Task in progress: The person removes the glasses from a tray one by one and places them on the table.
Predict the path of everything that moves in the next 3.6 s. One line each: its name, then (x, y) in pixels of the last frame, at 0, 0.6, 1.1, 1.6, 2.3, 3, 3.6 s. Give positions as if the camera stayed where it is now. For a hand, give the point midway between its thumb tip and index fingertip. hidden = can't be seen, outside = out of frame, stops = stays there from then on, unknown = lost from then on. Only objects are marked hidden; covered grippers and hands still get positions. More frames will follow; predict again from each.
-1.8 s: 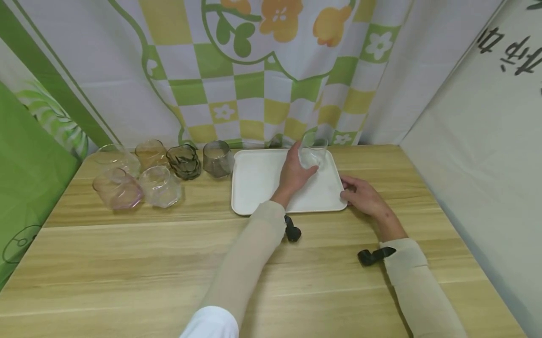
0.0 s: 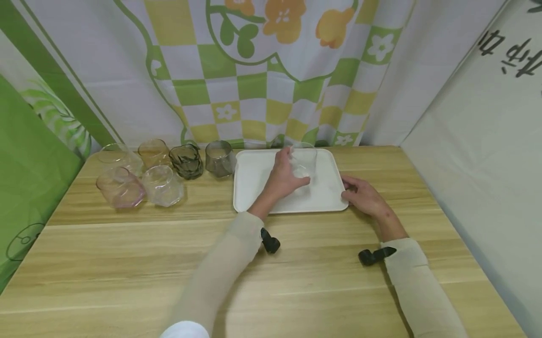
clear faceted glass: (302, 162) (289, 165) (270, 171) (249, 171) (221, 174) (216, 178) (208, 181)
left hand: (304, 163) (291, 166) (273, 171) (253, 173) (227, 176) (220, 181) (214, 184)

